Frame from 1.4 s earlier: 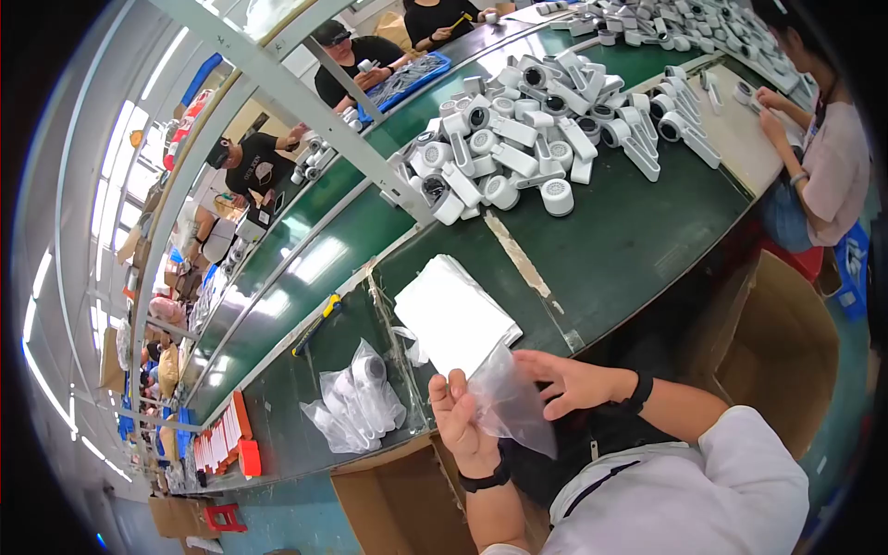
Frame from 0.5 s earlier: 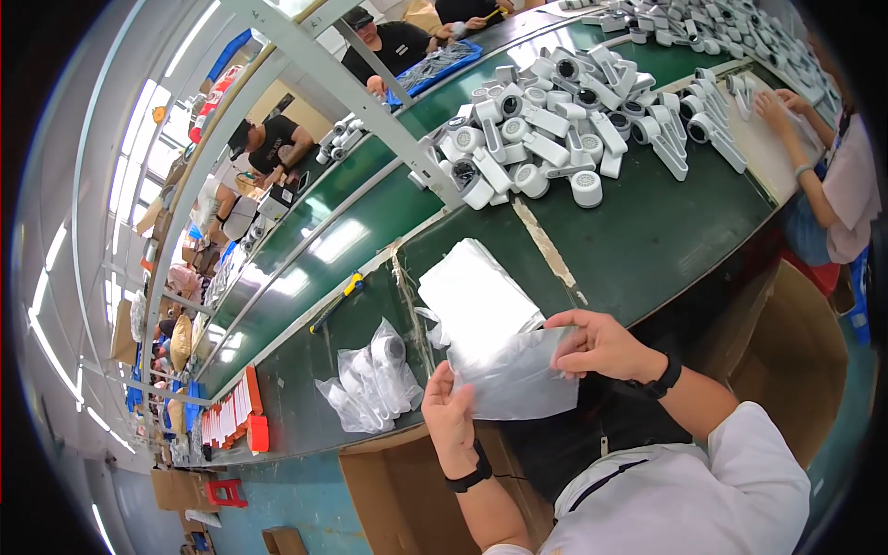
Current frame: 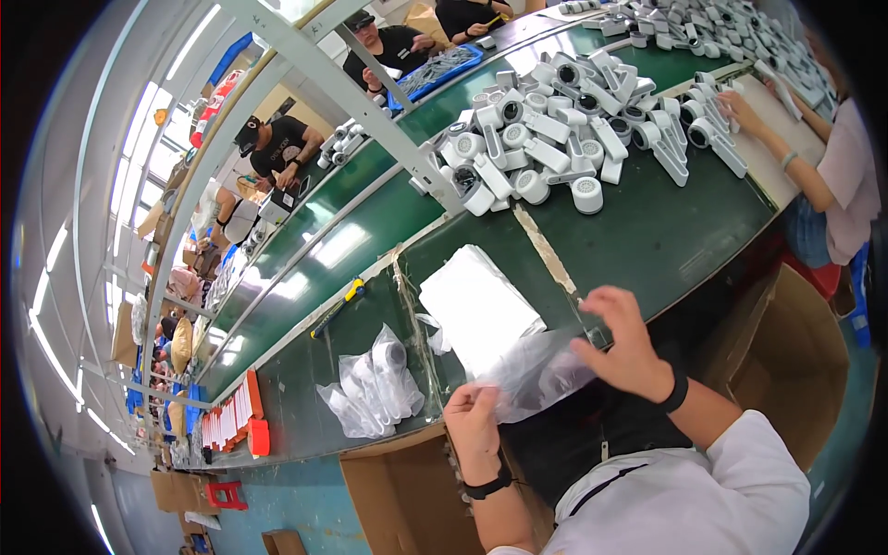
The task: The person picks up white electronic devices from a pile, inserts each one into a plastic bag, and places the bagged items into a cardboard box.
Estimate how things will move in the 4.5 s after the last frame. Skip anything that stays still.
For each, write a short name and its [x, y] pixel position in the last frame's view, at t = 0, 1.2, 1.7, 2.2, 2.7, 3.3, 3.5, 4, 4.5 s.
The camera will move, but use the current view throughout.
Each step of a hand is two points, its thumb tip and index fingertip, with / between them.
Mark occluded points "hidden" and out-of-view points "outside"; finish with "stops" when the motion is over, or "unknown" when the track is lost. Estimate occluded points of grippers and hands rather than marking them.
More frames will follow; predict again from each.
clear plastic bag: [530, 377] [526, 392] [511, 379] [510, 372] [500, 368] [487, 358] [485, 351] [464, 357] [466, 359]
white handheld fan: [663, 150] [668, 149] [614, 321] [540, 413] [539, 389] [529, 382] [525, 366] [529, 386] [525, 393]
left hand: [487, 386]/[483, 385] [471, 398]/[473, 401] [475, 372]/[475, 375] [486, 378]/[482, 375] [500, 386]/[495, 380] [511, 385]/[507, 375] [504, 378]/[501, 369] [454, 377]/[461, 375] [469, 388]/[470, 381]
right hand: [578, 343]/[585, 305] [674, 176]/[687, 172] [651, 351]/[631, 313] [589, 410]/[565, 382] [574, 395]/[553, 358] [556, 397]/[542, 356] [553, 388]/[543, 351] [562, 397]/[542, 357] [553, 395]/[530, 362]

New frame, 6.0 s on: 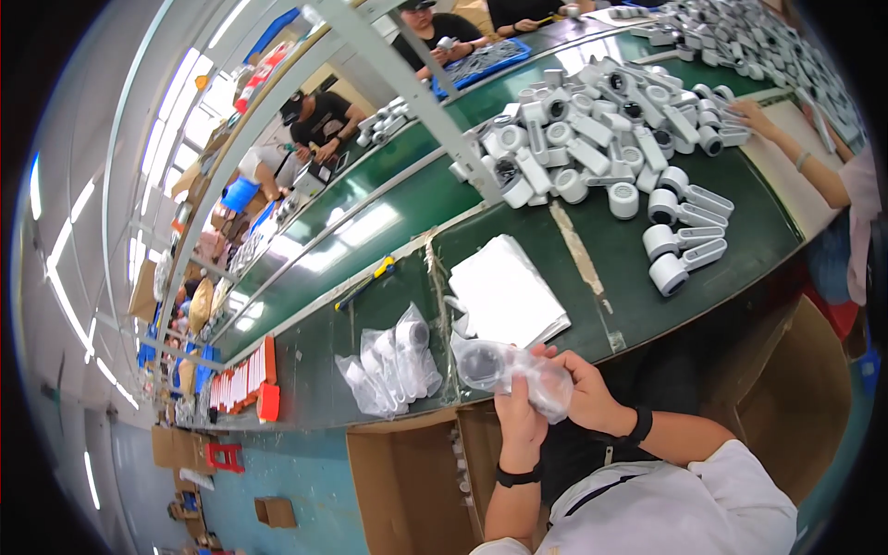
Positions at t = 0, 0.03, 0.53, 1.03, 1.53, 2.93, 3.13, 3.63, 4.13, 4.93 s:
clear plastic bag: [513, 375] [512, 375] [474, 380] [471, 380] [463, 383] [345, 391] hidden hidden hidden hidden
white handheld fan: [508, 372] [506, 372] [471, 387] [466, 379] [457, 385] [346, 394] hidden hidden hidden hidden
left hand: [513, 371]/[509, 347] [514, 369]/[512, 347] [460, 380]/[485, 358] [459, 380]/[483, 360] [452, 384]/[464, 364] [356, 390]/[341, 398] [411, 367]/[372, 372] [400, 373]/[361, 380] [413, 362]/[379, 369] [411, 367]/[376, 372]
right hand: [547, 372]/[542, 368] [549, 371]/[543, 369] [541, 384]/[546, 376] [511, 414]/[516, 406] [526, 403]/[530, 398] [566, 346]/[571, 345] [570, 344]/[574, 343] [558, 356]/[562, 355] [566, 351]/[571, 350] [568, 352]/[573, 352]

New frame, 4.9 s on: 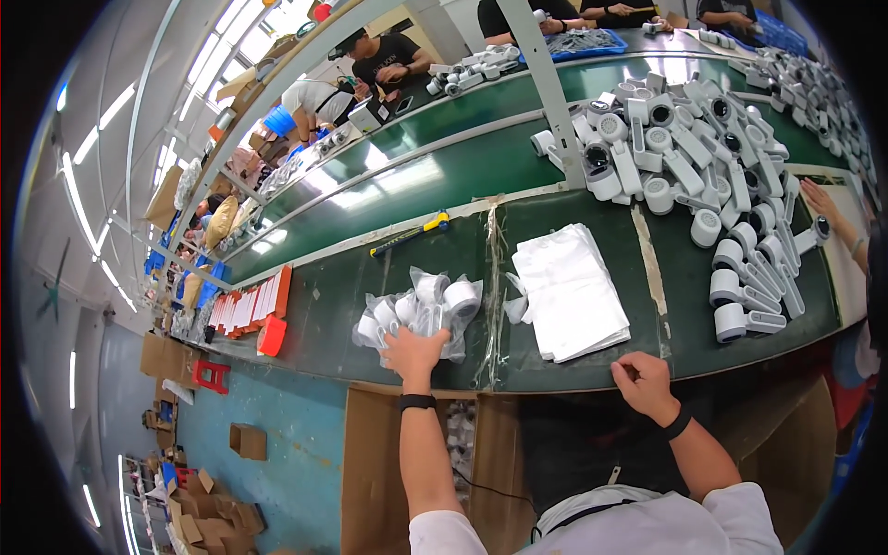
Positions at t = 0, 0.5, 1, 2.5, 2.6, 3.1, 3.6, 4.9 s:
bunch of bagged white fans: [418, 314] [417, 315] [412, 315] [429, 474] [438, 474] [475, 493] [475, 508] hidden
left hand: [442, 335]/[401, 331] [443, 338]/[400, 328] [442, 336]/[401, 330] [464, 486]/[439, 492] [472, 485]/[448, 492] [496, 495]/[487, 515] [493, 512]/[483, 527] [575, 336]/[569, 323]
right hand: [616, 364]/[621, 366] [617, 363]/[622, 364] [617, 363]/[623, 364] [483, 386]/[467, 362] [485, 385]/[467, 363] [492, 382]/[468, 361] [495, 385]/[473, 360] [756, 339]/[759, 315]

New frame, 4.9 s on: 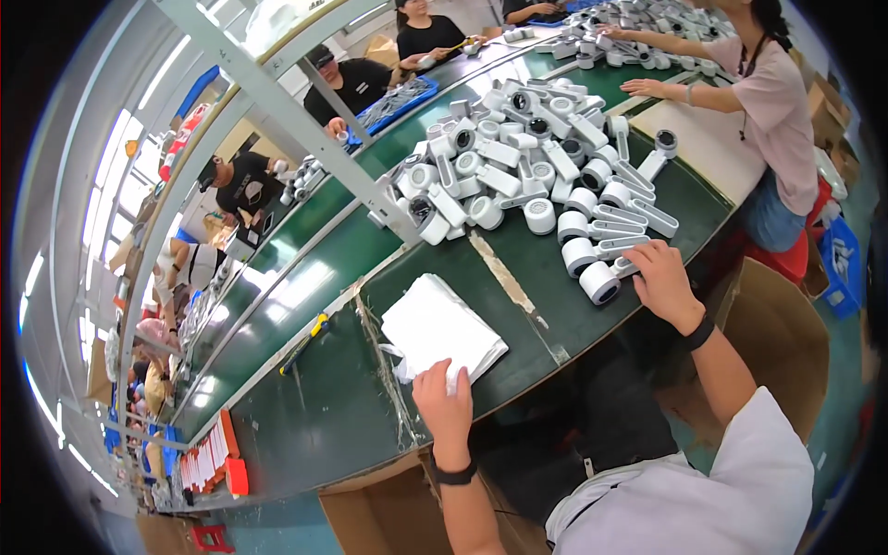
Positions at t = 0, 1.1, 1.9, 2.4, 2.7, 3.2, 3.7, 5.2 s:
white handheld fan: [613, 275] [540, 329] [508, 308] [529, 387] [517, 387] [495, 358] [503, 340] [350, 396]
clear plastic bag: hidden [443, 340] [456, 352] [466, 350] [470, 355] [476, 350] [505, 346] [350, 393]
left hand: [462, 371]/[451, 362] [455, 357]/[452, 356] [434, 363]/[444, 361] [454, 353]/[461, 350] [450, 365]/[453, 356] [474, 362]/[470, 360] [497, 385]/[494, 375] [373, 397]/[342, 400]
right hand: [640, 278]/[630, 257] [543, 365]/[541, 338] [499, 344]/[503, 324] [548, 393]/[523, 332] [527, 391]/[498, 346] [507, 374]/[503, 341] [507, 351]/[497, 331] [621, 268]/[615, 251]

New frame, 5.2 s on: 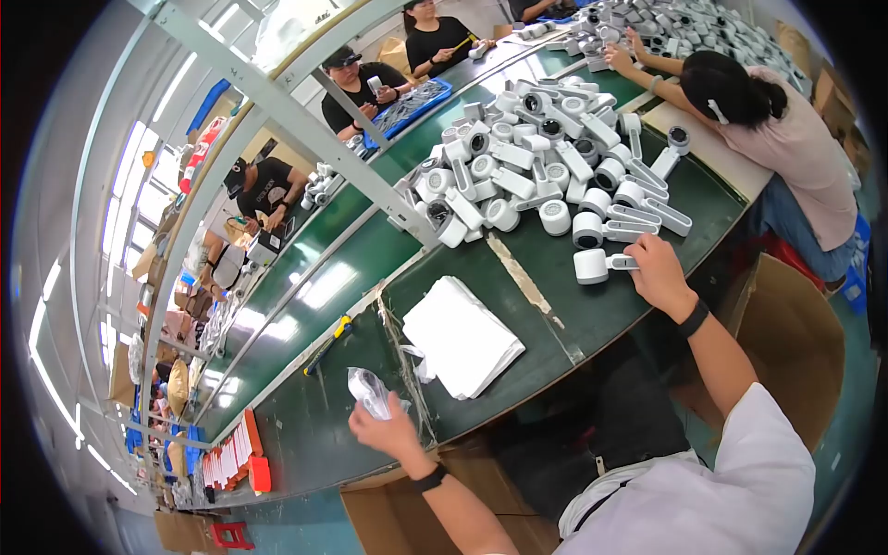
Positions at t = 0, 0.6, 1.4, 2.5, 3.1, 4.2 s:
white handheld fan: [370, 395] [353, 411] stops
clear plastic bag: [370, 393] [351, 412] stops
white handheld fan: [608, 264] [569, 306] [530, 388] [509, 351] [410, 398] [372, 400]
clear plastic bag: hidden [463, 337] [480, 352] [513, 355] [413, 397] [377, 400]
white handheld fan: [609, 230] [609, 230] [609, 230] [609, 230] [609, 230] [587, 273]
left hand: [393, 396]/[363, 399] [473, 357]/[469, 355] [480, 365]/[479, 364] [512, 383]/[500, 367] [430, 421]/[421, 411] [485, 364]/[476, 356]
right hand: [635, 268]/[629, 251] [587, 331]/[588, 309] [557, 397]/[534, 369] [528, 358]/[525, 342] [538, 374]/[538, 371] [607, 296]/[613, 276]

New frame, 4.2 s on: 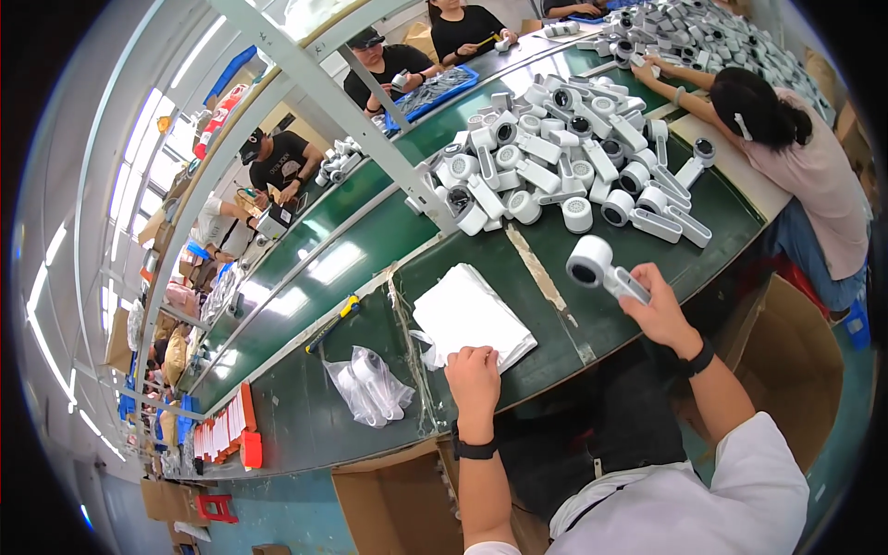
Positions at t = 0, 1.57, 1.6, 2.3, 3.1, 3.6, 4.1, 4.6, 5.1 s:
white handheld fan: [608, 273] [537, 369] [536, 366] [519, 359] [325, 425] [354, 395] [354, 405] stops
clear plastic bag: [472, 323] [499, 351] [503, 350] [522, 357] [324, 424] [354, 393] [353, 406] stops
white handheld fan: [638, 216] [638, 216] [638, 216] [638, 216] [638, 216] [638, 216] [636, 223] [596, 322] [564, 381]
clear plastic bag: hidden hidden hidden hidden hidden hidden [477, 321] [502, 346] [507, 350]
left hand: [496, 355]/[487, 346] [519, 375]/[515, 370] [524, 376]/[521, 371] [541, 383]/[534, 363] [344, 433]/[336, 439] [368, 405]/[354, 406] [492, 351]/[485, 348] [501, 356]/[496, 354] [512, 364]/[512, 363]
right hand: [625, 299]/[633, 279] [558, 385]/[552, 354] [555, 384]/[551, 354] [539, 380]/[544, 346] [561, 355]/[562, 350] [635, 285]/[638, 269] [653, 249]/[653, 225] [625, 353]/[616, 325] [598, 395]/[574, 356]

